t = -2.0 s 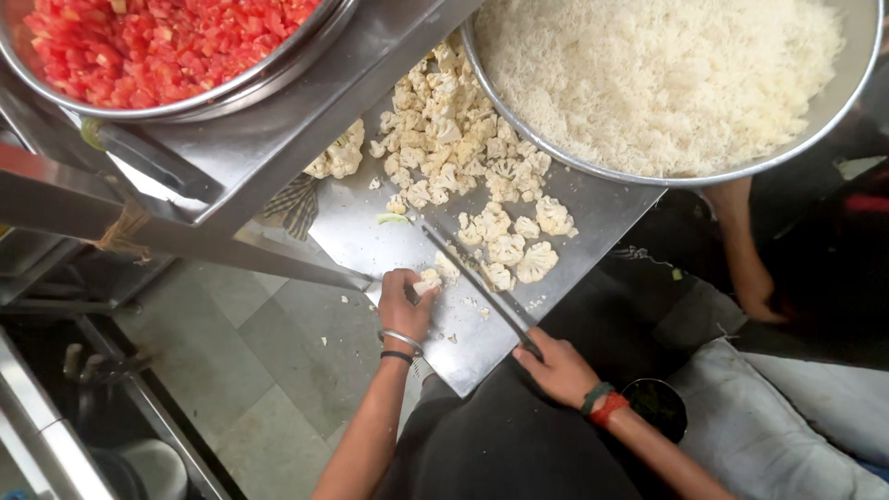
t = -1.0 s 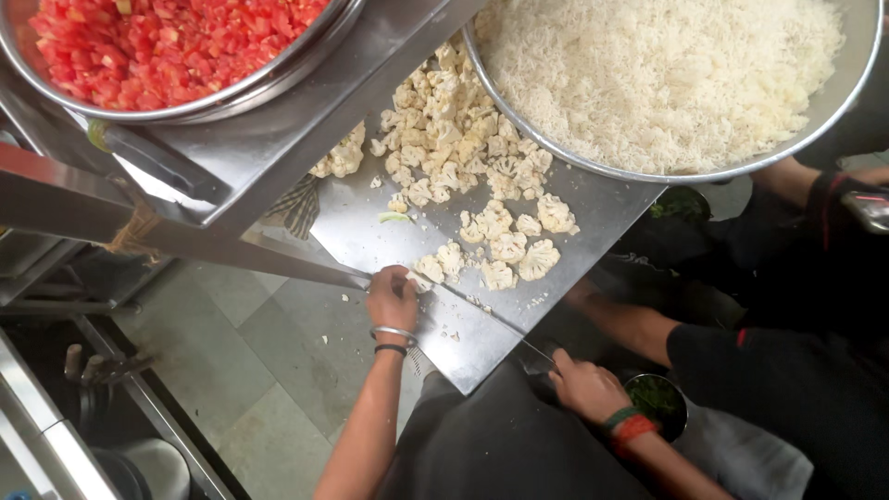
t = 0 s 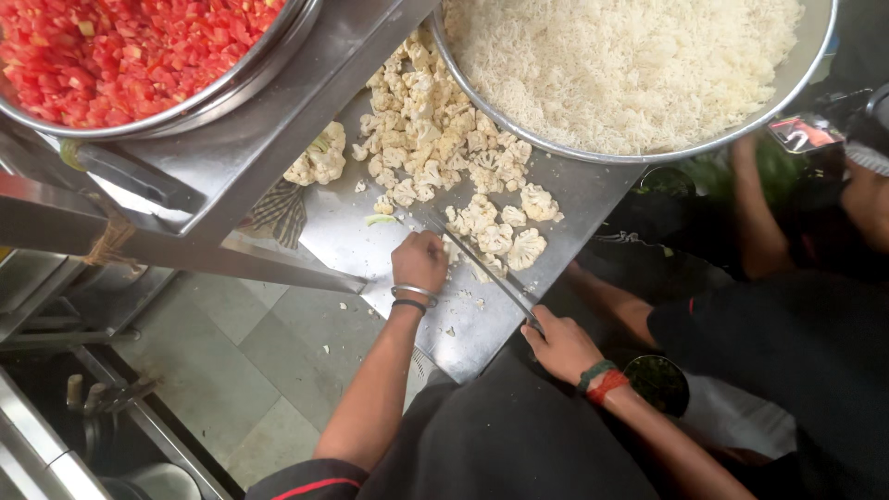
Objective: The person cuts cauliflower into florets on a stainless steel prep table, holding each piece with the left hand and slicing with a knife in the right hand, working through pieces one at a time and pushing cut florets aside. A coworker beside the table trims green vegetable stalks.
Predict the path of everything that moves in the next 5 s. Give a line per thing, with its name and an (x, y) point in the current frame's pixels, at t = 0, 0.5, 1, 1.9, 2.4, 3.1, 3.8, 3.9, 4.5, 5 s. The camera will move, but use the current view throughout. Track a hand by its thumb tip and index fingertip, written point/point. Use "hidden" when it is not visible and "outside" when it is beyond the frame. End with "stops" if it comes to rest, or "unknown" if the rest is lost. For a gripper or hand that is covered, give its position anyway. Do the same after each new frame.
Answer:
long black-handled knife: (489, 275) (491, 275) (469, 265) (541, 264) (550, 271) (507, 295) (450, 280) (445, 278) (495, 302) (461, 293)
cauliflower floret: hidden hidden hidden hidden hidden (411, 224) (438, 280) (438, 279) (423, 284) (425, 276)
left hand: (439, 247)/(439, 244) (428, 251)/(436, 237) (436, 258)/(436, 247) (463, 253)/(463, 219) (443, 123)/(406, 81) (412, 235)/(398, 219) (437, 285)/(425, 272) (434, 284)/(425, 272) (434, 290)/(417, 273) (422, 284)/(414, 270)
right hand: (527, 328)/(537, 327) (525, 327)/(531, 326) (504, 316)/(516, 310) (565, 338)/(570, 342) (566, 344)/(574, 356) (551, 350)/(566, 345) (493, 331)/(502, 324) (489, 330)/(499, 324) (536, 357)/(546, 353) (503, 341)/(514, 334)

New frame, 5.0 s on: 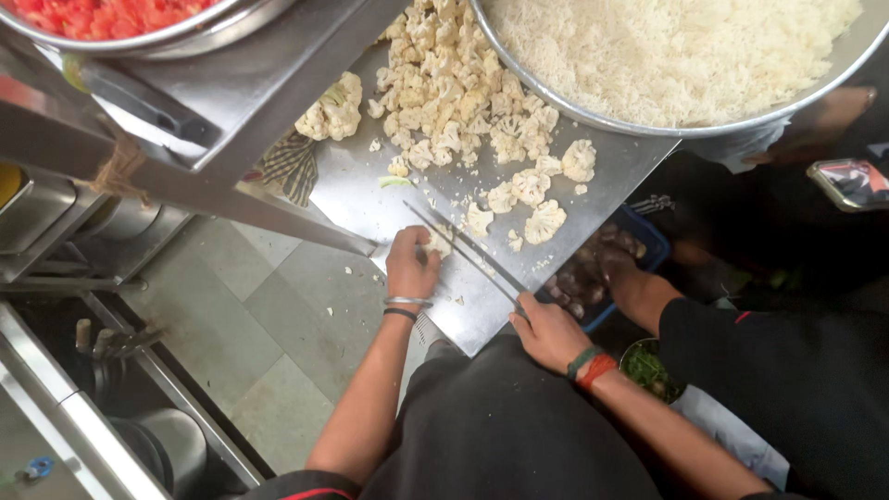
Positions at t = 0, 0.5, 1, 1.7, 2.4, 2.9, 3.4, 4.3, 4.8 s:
long black-handled knife: (472, 264) (467, 266) (546, 264) (587, 249) (577, 240) (587, 236) (488, 246) (500, 264) (491, 274)
cauliflower floret: (436, 244) (435, 239) (411, 254) (451, 220) hidden hidden hidden hidden hidden
cauliflower floret: (529, 186) (529, 186) (529, 186) (529, 186) (529, 186) (524, 174) (449, 234) (436, 240) (440, 239)
left hand: (433, 252)/(426, 237) (429, 253)/(425, 239) (409, 258)/(406, 236) (450, 194)/(455, 192) (428, 79)/(388, 59) (515, 195)/(517, 164) (449, 241)/(439, 226) (434, 255)/(423, 231) (432, 246)/(427, 227)
right hand: (513, 315)/(523, 308) (509, 310)/(516, 305) (569, 335)/(565, 336) (591, 324)/(588, 331) (583, 310)/(585, 322) (587, 311)/(588, 323) (525, 304)/(533, 298) (540, 325)/(545, 320) (534, 330)/(544, 320)

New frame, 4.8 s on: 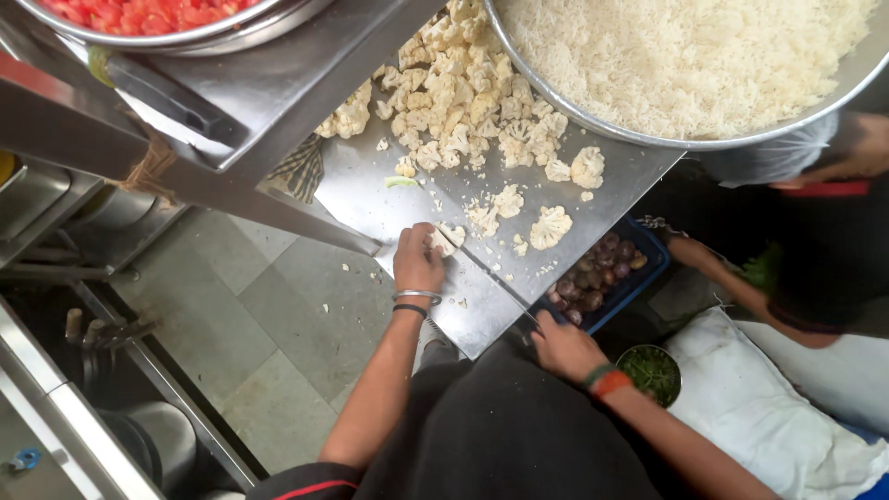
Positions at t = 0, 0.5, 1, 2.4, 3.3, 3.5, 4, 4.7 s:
long black-handled knife: (493, 278) (480, 264) (456, 255) (532, 211) (543, 238) (563, 235) (568, 239) (510, 248)
cauliflower floret: (444, 242) (435, 241) (428, 245) (560, 331) (443, 228) (476, 211) hidden hidden
cauliflower floret: (507, 201) (507, 201) (507, 201) (507, 201) (507, 201) (507, 201) (479, 184) (488, 231)
left hand: (435, 247)/(432, 228) (440, 252)/(429, 235) (433, 247)/(426, 237) (576, 356)/(564, 276) (444, 240)/(435, 221) (472, 220)/(479, 185) (487, 195)/(480, 177) (484, 240)/(482, 223)
right hand: (534, 334)/(544, 324) (520, 317)/(526, 303) (501, 307)/(510, 298) (546, 296)/(537, 291) (559, 308)/(563, 291) (569, 309)/(578, 307) (568, 311)/(576, 312) (537, 316)/(548, 314)

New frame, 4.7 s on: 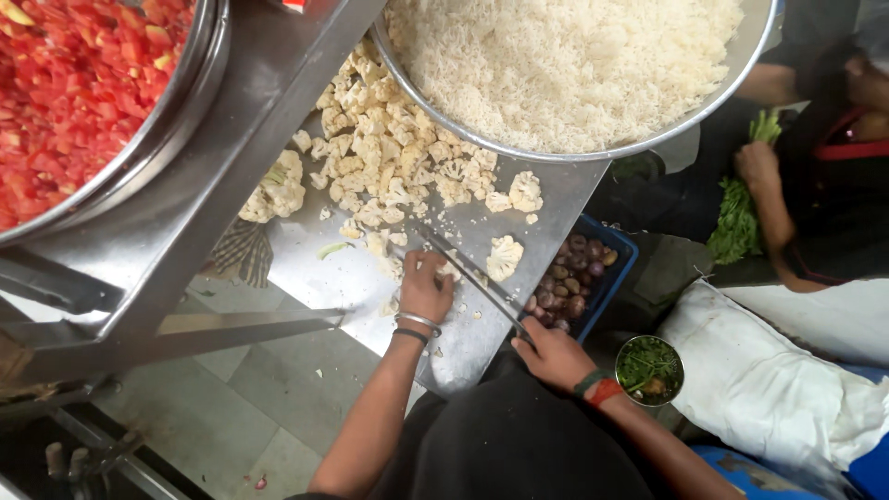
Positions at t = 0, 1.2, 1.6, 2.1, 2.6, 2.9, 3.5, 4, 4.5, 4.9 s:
long black-handled knife: (475, 281) (505, 294) (504, 230) (455, 209) (482, 220) (498, 230) (430, 92) (554, 264) (432, 289) (481, 302)
cauliflower floret: (447, 271) (459, 262) (470, 267) (402, 291) (398, 245) hidden hidden hidden hidden hidden
cauliflower floret: (504, 258) (504, 258) (504, 258) (504, 258) (504, 258) (504, 258) (504, 258) (489, 248) (419, 284) (405, 295)
left hand: (449, 278)/(443, 262) (464, 273)/(449, 254) (469, 284)/(458, 265) (400, 309)/(395, 281) (415, 252)/(390, 234) (422, 241)/(408, 221) (366, 134)/(324, 125) (489, 268)/(472, 241) (417, 293)/(411, 280) (410, 292)/(405, 279)
right hand: (517, 342)/(527, 337) (547, 350)/(555, 336) (517, 309)/(533, 301) (460, 276)/(462, 272) (486, 290)/(495, 285) (498, 298)/(508, 295) (438, 153)/(452, 134) (575, 332)/(578, 317) (489, 333)/(498, 324) (535, 346)/(539, 330)

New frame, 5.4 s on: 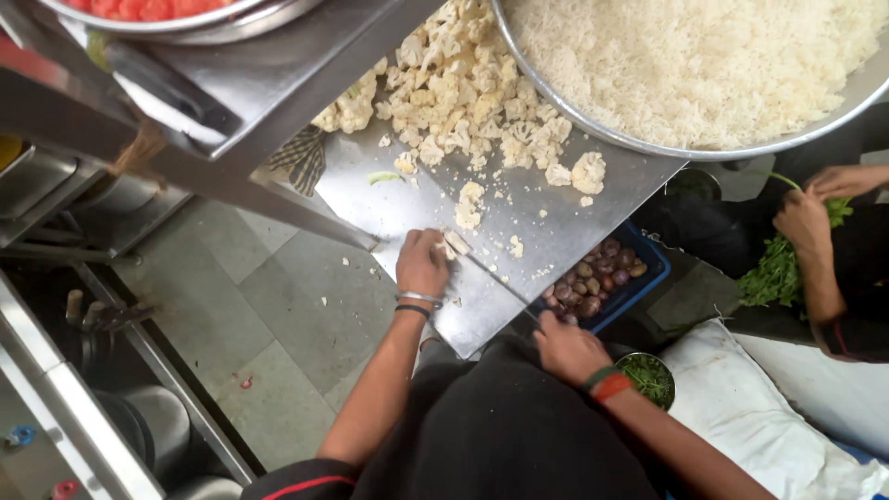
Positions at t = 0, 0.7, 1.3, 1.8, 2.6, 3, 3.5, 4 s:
long black-handled knife: (500, 282) (517, 242) (615, 264) (621, 256) (488, 238) (508, 263) (478, 241) (528, 277)
cauliflower floret: (588, 172) (588, 172) (588, 172) (560, 172) (456, 224) (447, 227) (466, 242) (454, 230)
left hand: (438, 247)/(436, 237) (464, 250)/(448, 215) (491, 113)/(470, 72) (536, 185)/(548, 169) (449, 241)/(450, 225) (444, 231)/(440, 219) (471, 254)/(461, 234) (450, 245)/(441, 223)
right hand: (536, 334)/(548, 326) (536, 304)/(545, 299) (606, 344)/(609, 358) (607, 328)/(611, 343) (517, 298)/(530, 288) (551, 324)/(555, 298) (512, 296)/(523, 291) (566, 337)/(575, 329)

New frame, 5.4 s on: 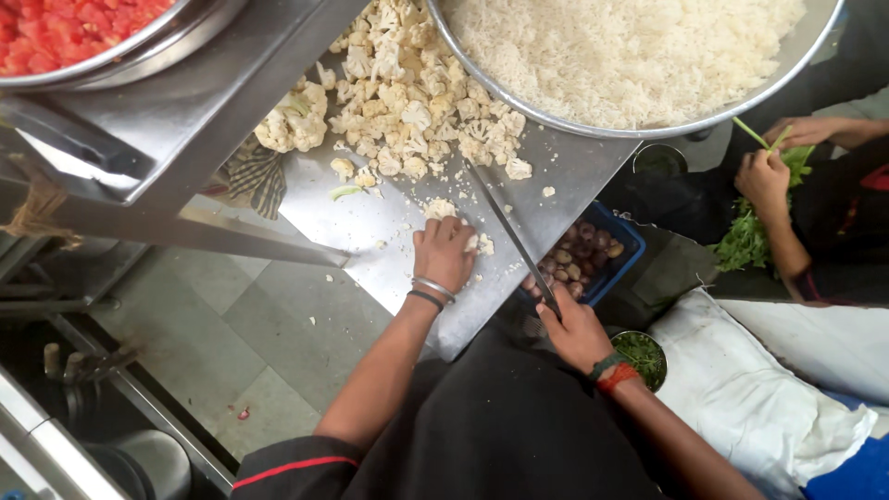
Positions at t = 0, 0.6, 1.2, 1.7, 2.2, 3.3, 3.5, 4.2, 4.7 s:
long black-handled knife: (517, 243) (511, 252) (537, 254) (479, 267) (458, 242) (487, 270) (483, 263) (479, 289) (491, 262)
large cauliflower chunk: (293, 118) (293, 118) (293, 118) (293, 118) (293, 118) (293, 118) (293, 118) (318, 122) (394, 224)
cauliflower floret: (475, 243) (449, 226) hidden hidden hidden hidden hidden hidden hidden
cauliflower floret: hidden hidden hidden (425, 198) (425, 251) (451, 242) (448, 238) hidden hidden
left hand: (470, 254)/(474, 236) (437, 224)/(437, 218) (472, 171)/(488, 149) (404, 191)/(402, 185) (415, 252)/(414, 229) (448, 265)/(446, 253) (435, 246)/(431, 237) (269, 117)/(275, 129) (371, 255)/(360, 231)
right hand: (541, 306)/(547, 293) (536, 317)/(540, 301) (552, 320)/(560, 314) (518, 305)/(526, 302) (497, 294)/(508, 291) (535, 322)/(542, 304) (527, 306)/(530, 287) (524, 338)/(532, 327) (530, 299)/(531, 290)

